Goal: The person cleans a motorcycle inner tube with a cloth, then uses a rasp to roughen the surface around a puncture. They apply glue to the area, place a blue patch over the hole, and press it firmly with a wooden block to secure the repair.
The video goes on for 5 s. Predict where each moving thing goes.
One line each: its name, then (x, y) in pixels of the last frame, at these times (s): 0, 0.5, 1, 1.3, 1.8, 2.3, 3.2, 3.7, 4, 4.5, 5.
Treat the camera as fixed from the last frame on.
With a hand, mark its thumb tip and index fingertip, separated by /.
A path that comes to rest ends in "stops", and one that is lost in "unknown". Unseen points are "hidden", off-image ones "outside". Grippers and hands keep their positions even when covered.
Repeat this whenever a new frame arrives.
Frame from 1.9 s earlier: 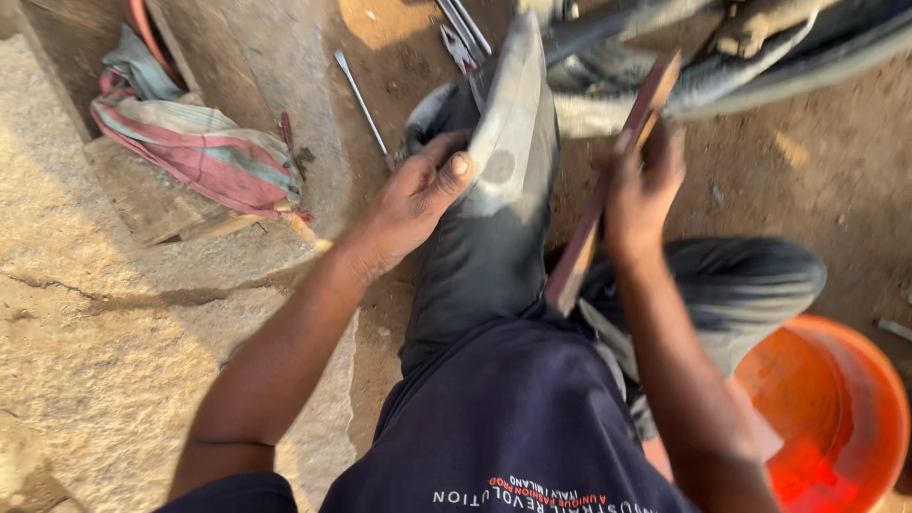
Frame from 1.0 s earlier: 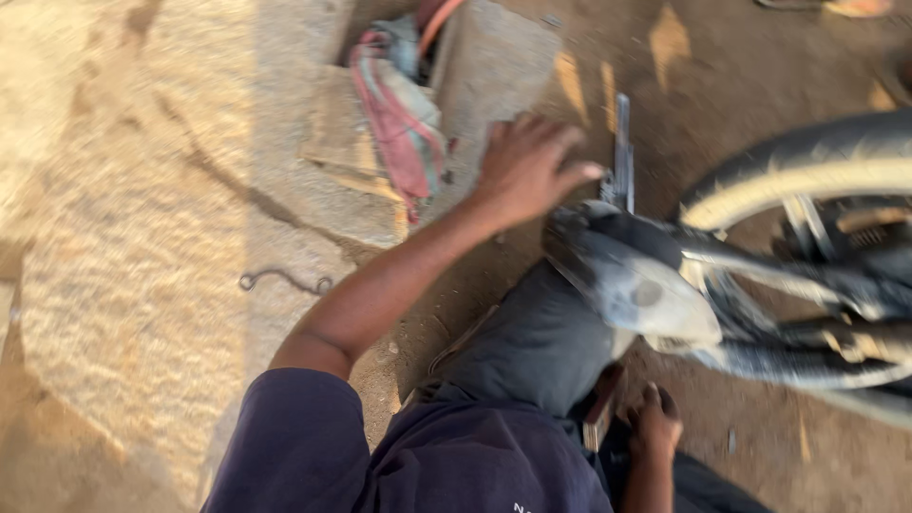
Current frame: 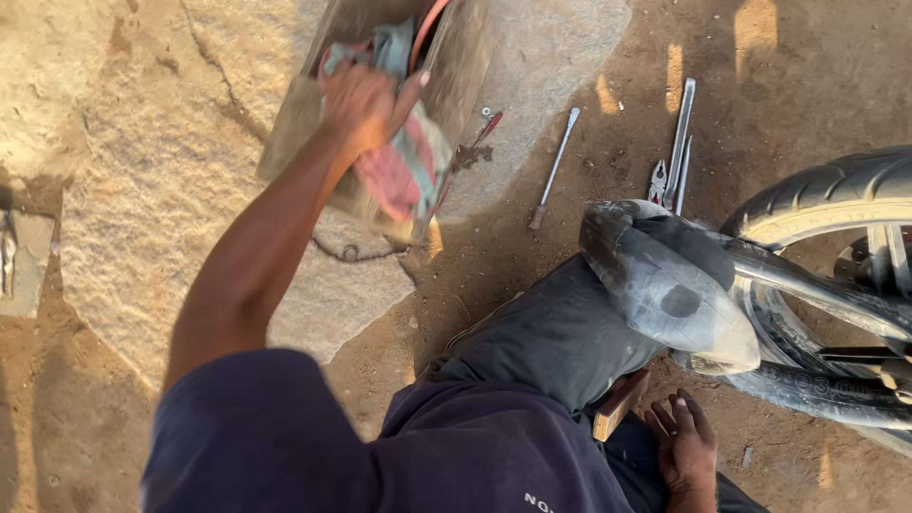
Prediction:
wooden toolbox: (378, 107) (338, 272) (332, 236) stops
pink and grey striped cloth: (396, 154) (361, 322) (367, 302) (371, 284) stops
red and yellow glue tube: hidden hidden hidden (348, 241) (342, 250) (336, 260) (570, 349) (667, 383) (654, 376) (651, 363) (660, 353)
left hand: (433, 71)/(389, 115) (404, 286)/(380, 301) (345, 256)/(342, 237) (384, 274)/(358, 295) (352, 242)/(367, 233) (374, 269)/(365, 255) (567, 378)/(580, 331) (621, 353)/(630, 334) (622, 358)/(625, 331) (643, 338)/(627, 309) (664, 306)/(611, 303)
right hand: (684, 390)/(681, 380) (669, 369)/(668, 362) (657, 364)/(662, 354) (645, 360)/(655, 351) (637, 353)/(651, 343) (618, 346)/(631, 334) (548, 374)/(573, 345) (669, 400)/(672, 374) (656, 393)/(662, 375) (649, 383)/(652, 363) (671, 380)/(669, 356)

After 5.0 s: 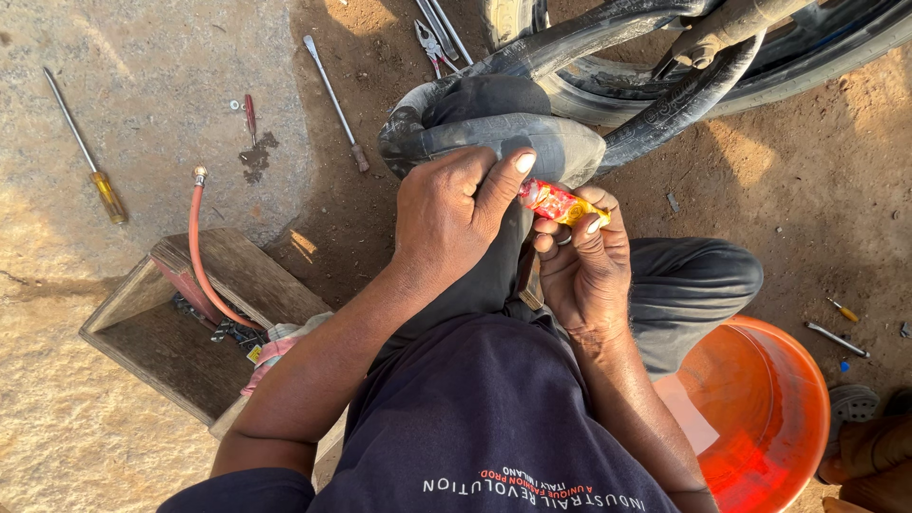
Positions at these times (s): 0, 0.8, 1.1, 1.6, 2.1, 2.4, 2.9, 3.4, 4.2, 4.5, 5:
red and yellow glue tube: (561, 205) (566, 162) (564, 151) (558, 168) (585, 192) (583, 193) (565, 201) (593, 225) hidden hidden hidden
left hand: (527, 160)/(486, 196) (494, 158)/(471, 158) (497, 160)/(476, 144) (498, 166)/(483, 146) (495, 163)/(493, 170) (514, 178)/(499, 165) (518, 229)/(521, 199) (502, 188)/(496, 145) (497, 132)/(483, 121) stops
right hand: (596, 217)/(580, 195) (565, 171)/(583, 149) (555, 164)/(576, 136) (555, 175)/(575, 151) (601, 218)/(621, 195) (614, 209)/(612, 186) (612, 193)/(576, 185) (616, 186)/(610, 160) (538, 211)/(507, 159) (538, 208)/(510, 159) (535, 204)/(504, 153)

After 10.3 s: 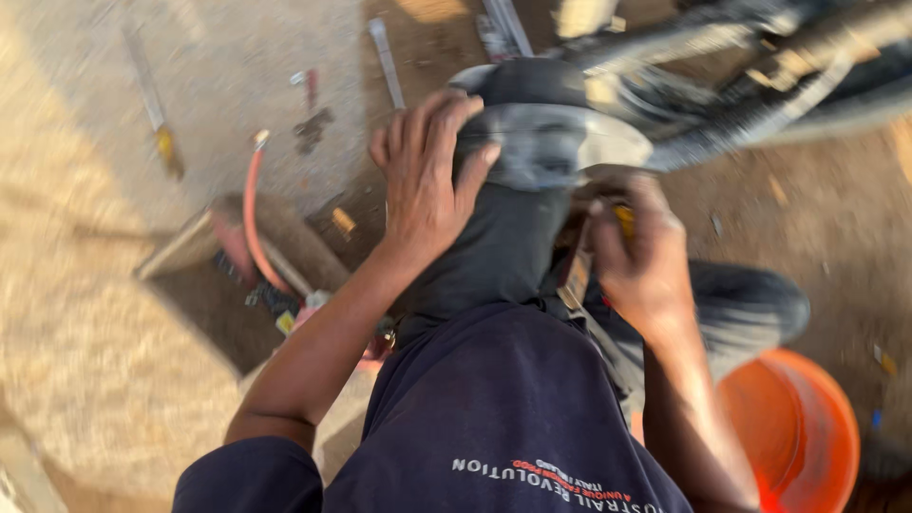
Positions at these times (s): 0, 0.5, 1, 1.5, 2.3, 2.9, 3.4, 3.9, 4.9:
grey rubber inner tube: (544, 143) (451, 80) stops
pink and grey striped cloth: (316, 311) (316, 311) (306, 307) (292, 292) (256, 266) stops
red and yellow glue tube: (624, 219) (295, 237) (193, 243) stops
small grey jar: hidden hidden hidden hidden (275, 182) (361, 187) (363, 180) (384, 189) (389, 185)
red jar lid: hidden hidden hidden hidden (288, 170) (371, 183) (370, 185) (393, 181) (440, 173)
left hand: (505, 155)/(484, 112) (322, 237)/(291, 223) (282, 288)/(277, 282) (308, 268)/(280, 259) (261, 191)/(270, 151) (303, 151)/(374, 159) (298, 145)/(372, 150) (324, 137)/(396, 157) (329, 133)/(400, 162)
right hand: (597, 211)/(595, 175) (451, 236)/(444, 143) (344, 286)/(322, 284) (322, 276)/(308, 263) (280, 201)/(264, 127) (363, 236)/(352, 134) (364, 220)/(357, 141) (413, 199)/(380, 195) (394, 186)/(391, 169)

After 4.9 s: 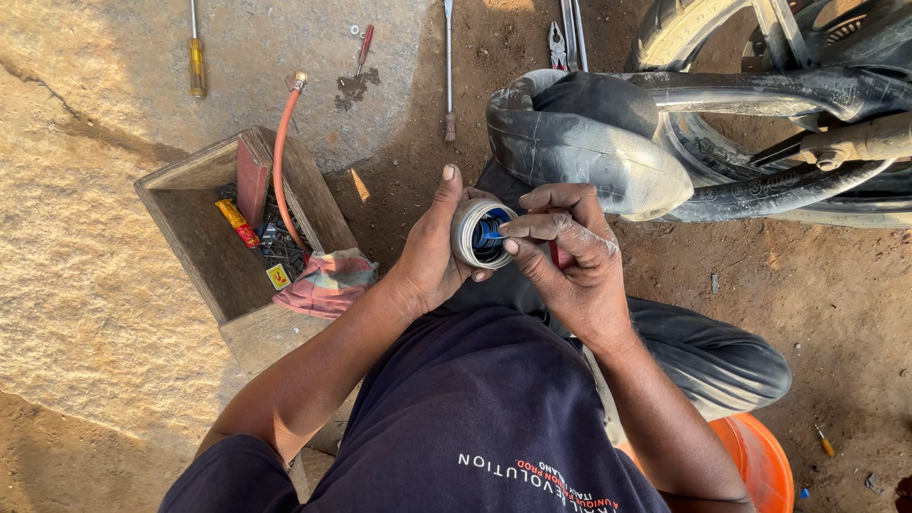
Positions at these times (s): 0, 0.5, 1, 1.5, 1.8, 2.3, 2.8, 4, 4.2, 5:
small grey jar: (483, 234) (503, 251) (537, 261) (554, 245) (551, 245) (507, 241) (250, 242) (272, 241) stops
red jar lid: (560, 251) (567, 246) (575, 240) (584, 234) (576, 231) (533, 226) hidden (258, 238) stops
round blue and black patch: (492, 232) (530, 243) (565, 207) (593, 194) (582, 191) (518, 190) (503, 200) (514, 229) (509, 220) (492, 191)
left hand: (441, 169)/(497, 211) (465, 188)/(515, 212) (551, 318)/(558, 285) (533, 316)/(537, 232) (535, 295)/(565, 262) (509, 298)/(485, 225) (257, 208)/(233, 213) (504, 219)/(504, 243) (495, 206)/(501, 222) (477, 180)/(479, 196)
right hand: (505, 248)/(508, 231) (541, 245)/(550, 237) (583, 212)/(573, 203) (605, 199)/(596, 195) (591, 202)/(582, 193) (530, 190)/(527, 188) (511, 204)/(511, 198) (530, 235)/(532, 234) (522, 233)/(527, 233) (504, 243)/(523, 207)

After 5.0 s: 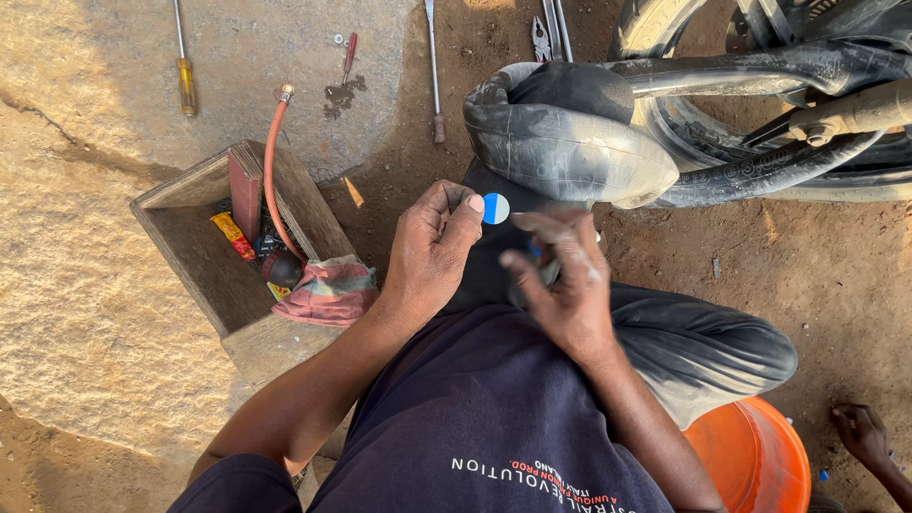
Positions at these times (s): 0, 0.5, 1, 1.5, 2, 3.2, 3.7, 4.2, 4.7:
round blue and black patch: (493, 208) (520, 230) (533, 242) (560, 203) (588, 161) (581, 163) (579, 165) (581, 160) (560, 162)
left hand: (478, 199)/(481, 213) (509, 221)/(508, 236) (519, 232)/(521, 249) (489, 206)/(490, 232) (489, 203)/(492, 230) (490, 201)/(492, 228) (487, 201)/(491, 227) (480, 201)/(483, 227) (462, 177)/(460, 161)
right hand: (508, 259)/(525, 223) (526, 248)/(532, 241) (539, 255)/(537, 250) (598, 220)/(607, 219) (601, 170)/(602, 171) (596, 168)/(598, 164) (595, 173)/(596, 163) (598, 196)/(618, 147) (571, 225)/(620, 214)

